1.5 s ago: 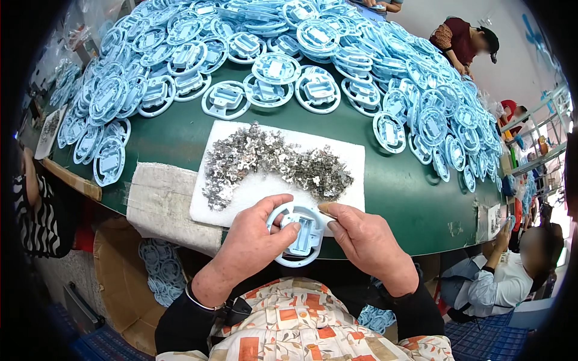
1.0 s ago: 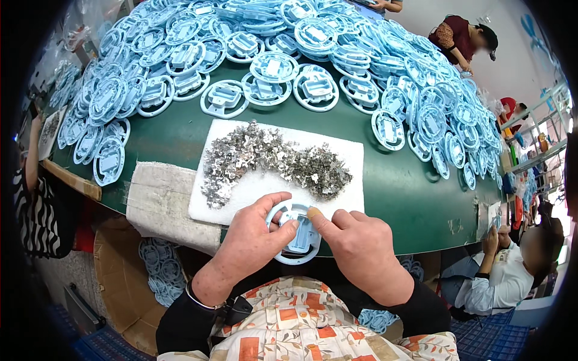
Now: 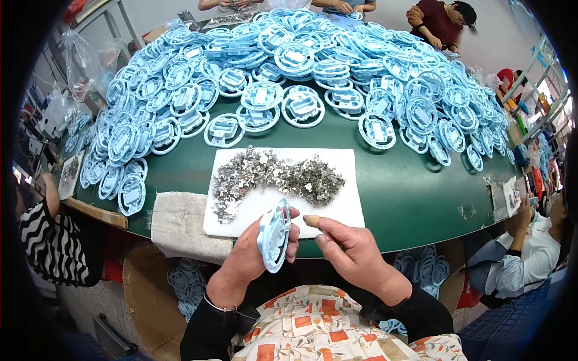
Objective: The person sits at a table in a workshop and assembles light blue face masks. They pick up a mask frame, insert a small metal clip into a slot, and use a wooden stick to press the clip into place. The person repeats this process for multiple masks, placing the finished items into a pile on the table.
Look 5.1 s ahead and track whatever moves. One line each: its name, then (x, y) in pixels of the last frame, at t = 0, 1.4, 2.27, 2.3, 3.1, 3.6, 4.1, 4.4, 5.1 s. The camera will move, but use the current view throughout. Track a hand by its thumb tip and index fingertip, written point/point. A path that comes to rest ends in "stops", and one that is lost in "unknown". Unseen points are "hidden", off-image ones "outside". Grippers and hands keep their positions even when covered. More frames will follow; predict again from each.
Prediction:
light blue round plastic frame: (275, 236) (294, 240) (321, 245) (321, 245) (310, 236) (310, 238) (315, 242) (322, 251) (293, 234)
thin stick tool: hidden (359, 180) (345, 207) (345, 205) (346, 219) (320, 220) (344, 210) (347, 217) (332, 209)
left hand: (272, 219)/(296, 214) (291, 223)/(294, 221) (327, 220)/(325, 219) (326, 220)/(324, 219) (304, 214)/(312, 207) (305, 213)/(311, 206) (305, 222)/(316, 210) (320, 244)/(324, 218) (285, 216)/(318, 219)
right hand: (320, 239)/(309, 217) (356, 191)/(353, 182) (340, 220)/(337, 220) (339, 219)/(336, 220) (340, 230)/(342, 228) (328, 230)/(335, 225) (333, 222)/(328, 231) (335, 229)/(332, 239) (318, 225)/(326, 212)

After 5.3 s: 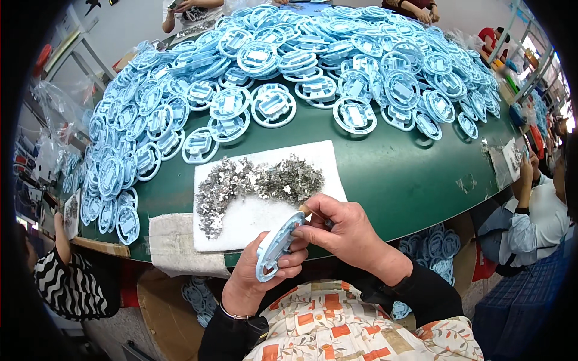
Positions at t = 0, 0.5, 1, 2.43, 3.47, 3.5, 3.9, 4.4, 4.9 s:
light blue round plastic frame: (281, 245) (271, 284) (258, 290) (283, 237) (288, 238) stops
thin stick tool: (314, 214) (274, 217) (236, 220) (323, 216) (293, 222) (291, 223) (292, 223) hidden hidden
left hand: (273, 227)/(300, 232) (253, 270)/(271, 249) (244, 269)/(257, 256) (267, 224)/(273, 214) (271, 220)/(276, 213) stops
right hand: (296, 231)/(304, 219) (271, 235)/(266, 224) (240, 228)/(241, 222) (311, 230)/(312, 224) (299, 231)/(287, 218) (299, 232)/(287, 219) (300, 230)/(284, 216) (316, 233)/(289, 220) (316, 234)/(292, 222)

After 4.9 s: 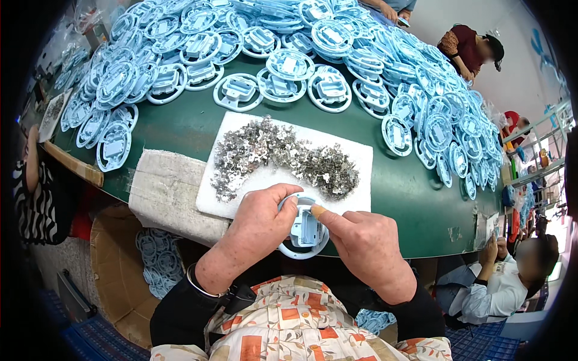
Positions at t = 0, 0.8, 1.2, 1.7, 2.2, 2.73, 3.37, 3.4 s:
light blue round plastic frame: (302, 227) (304, 226) (303, 229) (313, 228) (341, 246) (311, 229) (171, 251) (159, 251)
thin stick tool: hidden hidden hidden (360, 202) (360, 209) (372, 212) (383, 216) (384, 216)
left hand: (295, 198)/(298, 193) (295, 198)/(297, 190) (294, 199)/(297, 192) (297, 197)/(309, 193) (323, 225)/(338, 199) (315, 226)/(339, 215) (179, 223)/(221, 215) (160, 227)/(197, 217)
right hand: (337, 232)/(321, 212) (336, 229)/(325, 216) (335, 232)/(329, 223) (345, 218)/(343, 204) (364, 221)/(344, 223) (333, 229)/(340, 218) (373, 223)/(363, 230) (375, 223)/(365, 231)

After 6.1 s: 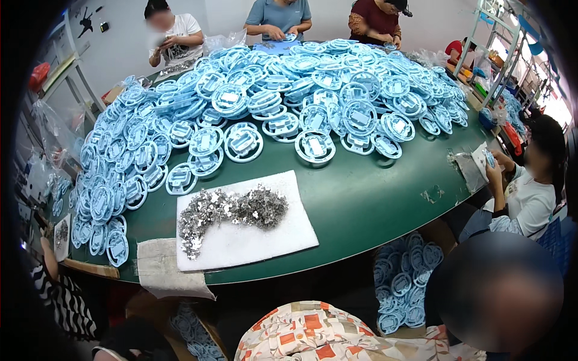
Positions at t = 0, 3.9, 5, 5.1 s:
left hand: (51, 222)/(45, 208) (60, 249)/(54, 235) (80, 321)/(56, 275) unknown

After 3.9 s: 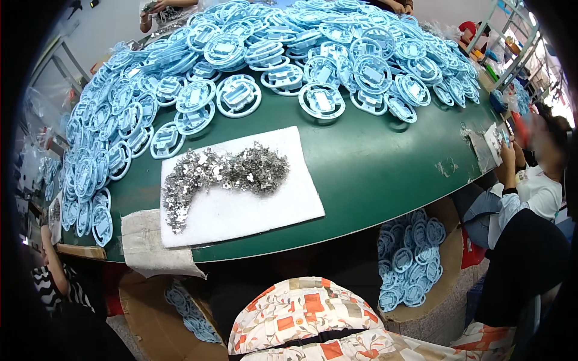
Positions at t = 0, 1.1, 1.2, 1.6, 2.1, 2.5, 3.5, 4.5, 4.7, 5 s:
light blue round plastic frame: (322, 101) (322, 101) (322, 101) (322, 101) (322, 101) (322, 101) (298, 159) (225, 261) (218, 251) (221, 257)
thin stick tool: hidden hidden hidden hidden hidden hidden (359, 127) (251, 176) (253, 188) (252, 211)

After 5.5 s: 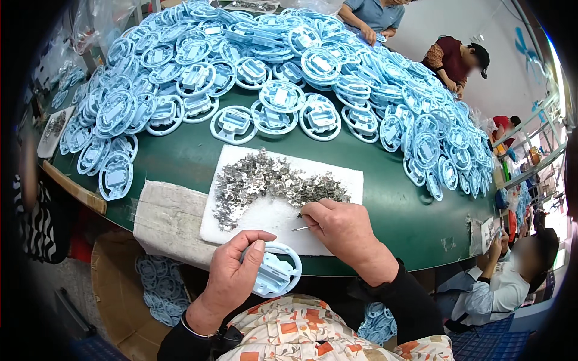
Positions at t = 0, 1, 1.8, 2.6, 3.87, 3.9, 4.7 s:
light blue round plastic frame: (272, 269) (308, 263) (324, 229) (329, 230) (325, 243) (324, 243) (339, 258)
thin stick tool: (304, 227) hidden (362, 242) (372, 243) (328, 241) (329, 240) (362, 237)
small metal clip: (300, 215) (318, 231) (334, 254) (346, 250) hidden hidden hidden
left hand: (260, 244)/(272, 239) (311, 234)/(310, 232) (284, 208)/(297, 194) (301, 217)/(312, 209) (320, 242)/(314, 217) (320, 242)/(314, 216) (323, 249)/(329, 226)
right hand: (312, 219)/(311, 214) (325, 235)/(323, 232) (339, 253)/(335, 249) (349, 253)/(347, 249) (339, 241)/(342, 234) (339, 241)/(343, 233) (341, 245)/(333, 246)

